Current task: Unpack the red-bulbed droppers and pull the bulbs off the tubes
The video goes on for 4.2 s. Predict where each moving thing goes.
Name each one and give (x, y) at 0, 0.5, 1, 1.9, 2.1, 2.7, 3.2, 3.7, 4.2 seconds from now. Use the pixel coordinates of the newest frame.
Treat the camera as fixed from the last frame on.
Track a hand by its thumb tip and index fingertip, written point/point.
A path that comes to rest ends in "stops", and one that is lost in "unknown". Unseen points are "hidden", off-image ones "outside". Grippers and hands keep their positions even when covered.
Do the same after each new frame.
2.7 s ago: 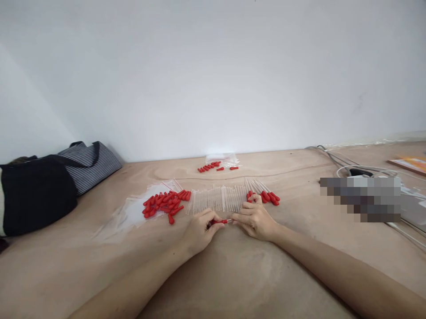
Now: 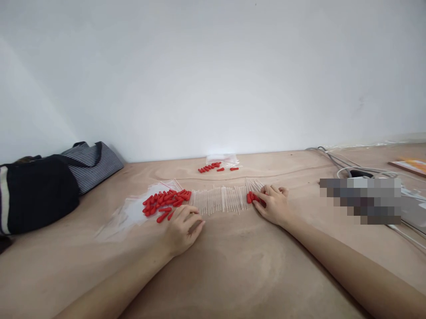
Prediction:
red rubber bulb: (252, 196) (252, 196) (252, 194) (219, 223) (222, 224) (212, 223) (164, 208) (165, 210) hidden
clear dropper tube: hidden hidden (249, 186) (233, 221) (236, 223) (246, 217) (253, 191) (248, 194) hidden
left hand: (201, 220)/(202, 223) (216, 218)/(216, 220) (216, 218)/(217, 221) (224, 224)/(222, 225) (224, 226)/(222, 229) (217, 225)/(213, 231) (170, 210)/(168, 206) (173, 211)/(169, 208) (177, 216)/(176, 215)
right hand: (255, 200)/(253, 196) (258, 196)/(255, 199) (254, 198)/(248, 199) (232, 222)/(228, 216) (234, 223)/(231, 224) (247, 220)/(242, 220) (257, 196)/(254, 194) (249, 195)/(246, 195) (252, 197)/(250, 195)

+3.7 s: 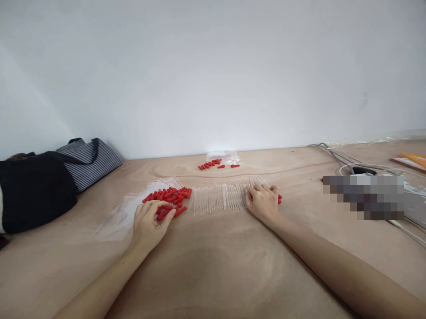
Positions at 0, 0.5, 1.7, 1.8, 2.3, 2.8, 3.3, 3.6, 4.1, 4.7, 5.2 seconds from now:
red rubber bulb: hidden (254, 193) (229, 216) (227, 215) (224, 220) (223, 220) (195, 204) (165, 208) (162, 212) hidden hidden
clear dropper tube: hidden (251, 183) (227, 200) (225, 198) (237, 218) (237, 218) (256, 183) (250, 186) (246, 193) hidden hidden
red rubber bulb: hidden hidden (257, 193) (257, 193) hidden hidden hidden hidden hidden (258, 193) (247, 197)
clear dropper tube: hidden hidden (254, 183) (254, 183) hidden hidden hidden hidden hidden (254, 182) (241, 185)
left hand: (173, 209)/(169, 206) (177, 213)/(176, 213) (232, 211)/(236, 224) (231, 211)/(231, 221) (226, 222)/(225, 226) (223, 221)/(220, 229) (195, 206)/(199, 203) (165, 210)/(163, 206) (169, 211)/(169, 208) (199, 220)/(202, 221) (228, 216)/(231, 217)
right hand: (250, 192)/(248, 192) (254, 194)/(252, 192) (238, 225)/(231, 224) (235, 229)/(229, 228) (237, 215)/(235, 216) (236, 216)/(236, 218) (262, 188)/(255, 180) (253, 185)/(246, 185) (242, 194)/(242, 192) (258, 195)/(259, 194) (251, 202)/(249, 201)

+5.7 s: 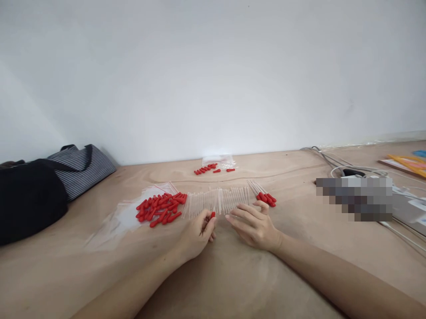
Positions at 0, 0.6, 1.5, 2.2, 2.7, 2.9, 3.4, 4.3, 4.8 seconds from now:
red rubber bulb: (212, 216) (215, 226) (188, 219) (149, 218) hidden hidden hidden hidden hidden
clear dropper tube: (216, 205) (230, 223) (248, 194) (251, 192) hidden hidden hidden hidden hidden
red rubber bulb: hidden hidden hidden hidden hidden (262, 195) (258, 192) (217, 221) (216, 224)
clear dropper tube: hidden hidden hidden hidden hidden hidden (251, 183) (231, 217) (233, 222)
left hand: (217, 218)/(214, 226) (217, 229)/(219, 232) (185, 221)/(190, 217) (154, 217)/(157, 214) (192, 234)/(200, 233) (204, 229)/(211, 230) (216, 224)/(222, 222) (219, 222)/(226, 216) (220, 225)/(219, 230)
right hand: (235, 224)/(228, 220) (231, 224)/(227, 223) (255, 204)/(244, 195) (252, 200)/(250, 200) (262, 193)/(265, 193) (260, 198)/(264, 197) (259, 193)/(263, 200) (230, 222)/(227, 215) (234, 223)/(231, 224)

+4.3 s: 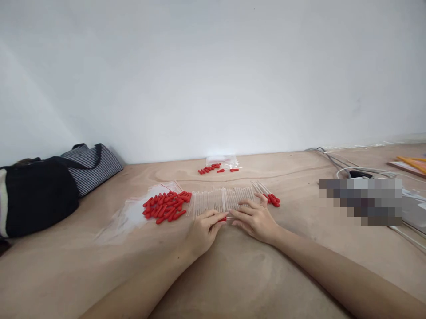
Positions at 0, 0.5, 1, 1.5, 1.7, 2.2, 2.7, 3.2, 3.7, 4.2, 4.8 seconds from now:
red rubber bulb: (221, 219) (220, 222) (206, 216) (164, 206) (164, 207) hidden hidden hidden hidden hidden hidden
clear dropper tube: (235, 215) (237, 221) (257, 191) (258, 191) (257, 191) (254, 195) hidden hidden hidden hidden hidden
red rubber bulb: hidden hidden hidden hidden hidden hidden (271, 197) (270, 191) (226, 222) stops
clear dropper tube: hidden hidden hidden hidden hidden hidden hidden (263, 182) (223, 199) (234, 220) (236, 222)
left hand: (223, 220)/(230, 215) (223, 223)/(223, 228) (206, 218)/(211, 213) (171, 208)/(170, 206) (171, 203)/(169, 201) (195, 218)/(197, 218) (206, 222)/(208, 225) (210, 224)/(213, 225) (229, 211)/(230, 222) (224, 223)/(226, 223) (220, 223)/(216, 232)
right hand: (234, 220)/(230, 213) (237, 221)/(235, 222) (263, 200)/(252, 191) (264, 192)/(262, 196) (262, 194)/(260, 199) (255, 198)/(256, 201) (267, 202)/(268, 197) (269, 194)/(267, 193) (231, 228)/(226, 223) (233, 222)/(229, 216) (241, 220)/(238, 223)

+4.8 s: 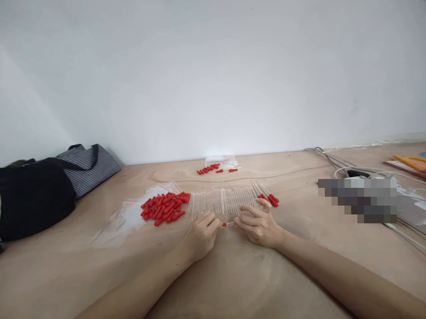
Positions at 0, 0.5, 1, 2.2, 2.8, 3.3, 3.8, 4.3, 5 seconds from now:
red rubber bulb: (222, 224) (186, 206) (153, 204) hidden hidden hidden hidden hidden hidden
clear dropper tube: (236, 223) (255, 192) (258, 190) (258, 193) hidden hidden hidden hidden hidden
red rubber bulb: hidden hidden hidden hidden (263, 197) (232, 222) (221, 230) (192, 220) (156, 204)
clear dropper tube: hidden hidden hidden hidden (256, 188) (224, 207) (236, 225) (252, 211) (259, 191)
left hand: (219, 224)/(215, 234) (185, 211)/(189, 205) (158, 204)/(155, 204) (212, 240)/(218, 230) (211, 241)/(218, 231) (230, 218)/(235, 226) (227, 233)/(228, 235) (202, 221)/(201, 229) (161, 205)/(160, 202)
right hand: (240, 221)/(237, 224) (259, 199)/(249, 191) (264, 193)/(260, 190) (262, 194)/(262, 197) (266, 198)/(265, 199) (238, 228)/(235, 226) (235, 227)/(231, 220) (253, 214)/(249, 215) (261, 194)/(260, 196)

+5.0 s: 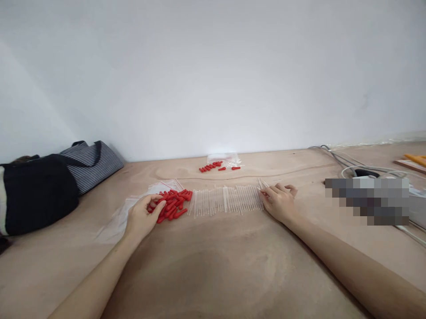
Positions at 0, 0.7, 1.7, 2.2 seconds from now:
red-bulbed dropper: (263, 193) (263, 193) (229, 209) (231, 217)
left hand: (164, 202)/(162, 199) (205, 228)/(212, 220) (237, 222)/(241, 216) (228, 221)/(231, 218)
right hand: (265, 192)/(263, 195) (271, 194)/(273, 194) (239, 224)/(238, 225) (237, 219)/(232, 210)

